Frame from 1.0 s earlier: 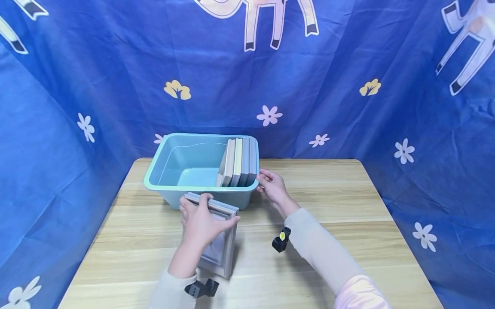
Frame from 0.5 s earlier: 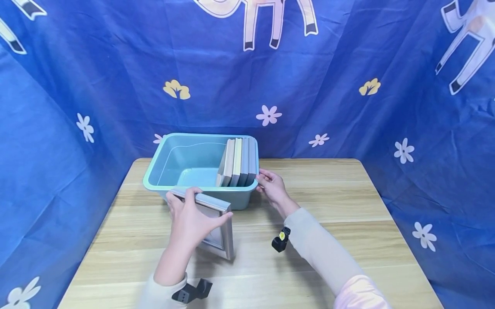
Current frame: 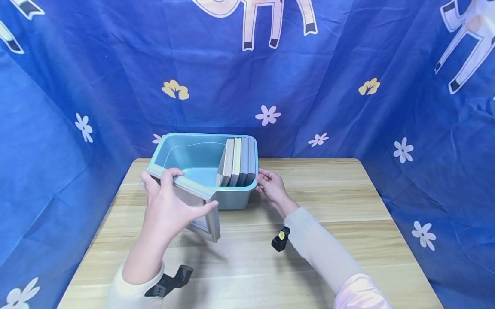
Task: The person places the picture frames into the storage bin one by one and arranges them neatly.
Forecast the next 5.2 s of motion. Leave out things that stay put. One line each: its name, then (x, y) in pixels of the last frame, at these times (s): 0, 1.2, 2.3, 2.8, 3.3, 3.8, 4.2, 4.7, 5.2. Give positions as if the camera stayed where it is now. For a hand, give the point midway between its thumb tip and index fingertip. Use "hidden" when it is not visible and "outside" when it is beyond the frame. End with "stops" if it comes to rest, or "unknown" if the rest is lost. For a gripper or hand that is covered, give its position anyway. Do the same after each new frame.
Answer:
gray picture frame: (188, 204) (173, 154) (194, 148) (206, 158) (212, 161) (214, 163) stops
left hand: (183, 189) (167, 147) (189, 153) (199, 164) (205, 168) (207, 169) (209, 167) (212, 164) (213, 164)

